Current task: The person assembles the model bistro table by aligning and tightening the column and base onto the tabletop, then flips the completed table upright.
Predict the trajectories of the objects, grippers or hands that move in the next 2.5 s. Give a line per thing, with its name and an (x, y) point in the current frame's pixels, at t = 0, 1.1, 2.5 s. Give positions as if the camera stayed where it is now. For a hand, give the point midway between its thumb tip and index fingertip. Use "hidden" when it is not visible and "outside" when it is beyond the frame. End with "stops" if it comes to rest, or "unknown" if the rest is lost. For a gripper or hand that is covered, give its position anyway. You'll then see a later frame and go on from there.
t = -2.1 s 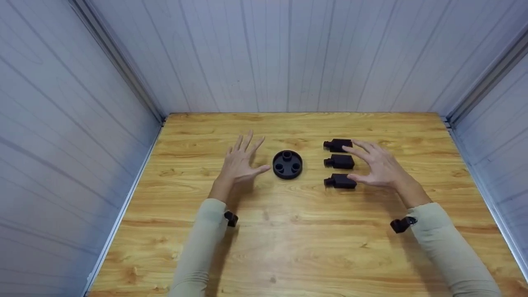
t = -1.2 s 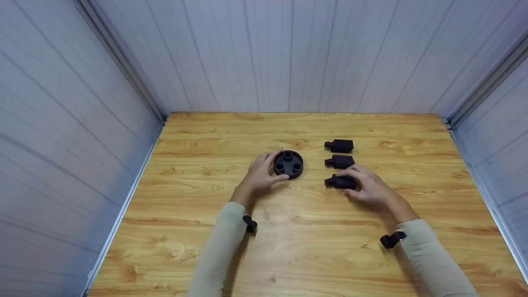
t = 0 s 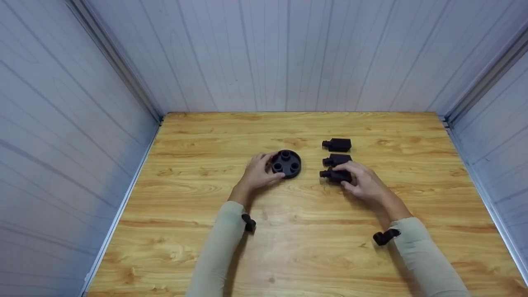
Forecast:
black threaded table leg: (337, 176) (314, 160) (301, 157)
right hand: (335, 175) (310, 158) (295, 152)

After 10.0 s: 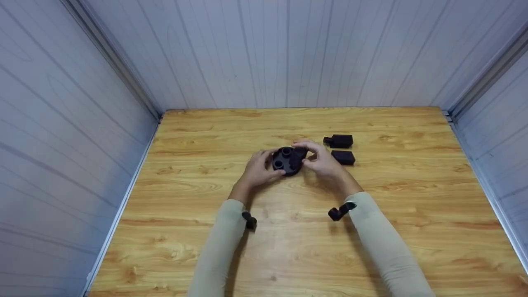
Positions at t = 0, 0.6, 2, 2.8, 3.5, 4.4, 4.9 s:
black threaded table leg: (299, 156) (300, 158) (298, 159) (297, 162) (290, 166) stops
black threaded table leg: (342, 157) (342, 157) (342, 157) (339, 157) (340, 158) (340, 150) (335, 147)
right hand: (295, 152) (292, 156) (325, 153) (341, 150) (341, 156) (342, 149) (338, 147)

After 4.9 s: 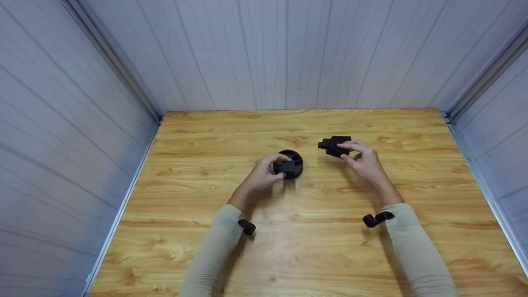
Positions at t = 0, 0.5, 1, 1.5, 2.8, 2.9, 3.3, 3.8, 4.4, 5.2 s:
black threaded table leg: (288, 167) (284, 167) (281, 163) stops
black threaded table leg: (334, 148) (330, 148) (319, 147) (318, 151) (304, 159) stops
right hand: (337, 148) (332, 148) (321, 148) (315, 146) (299, 155) (298, 156) (296, 155) (294, 153) (295, 153) (300, 150)

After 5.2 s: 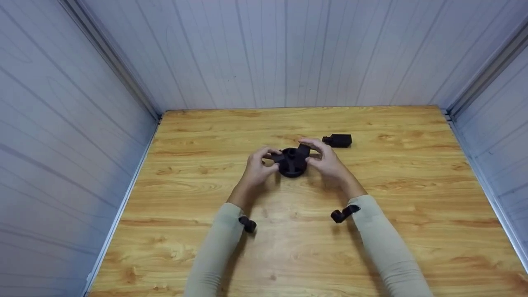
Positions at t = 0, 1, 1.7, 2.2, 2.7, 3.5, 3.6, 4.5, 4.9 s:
right hand: (300, 148) (296, 154) stops

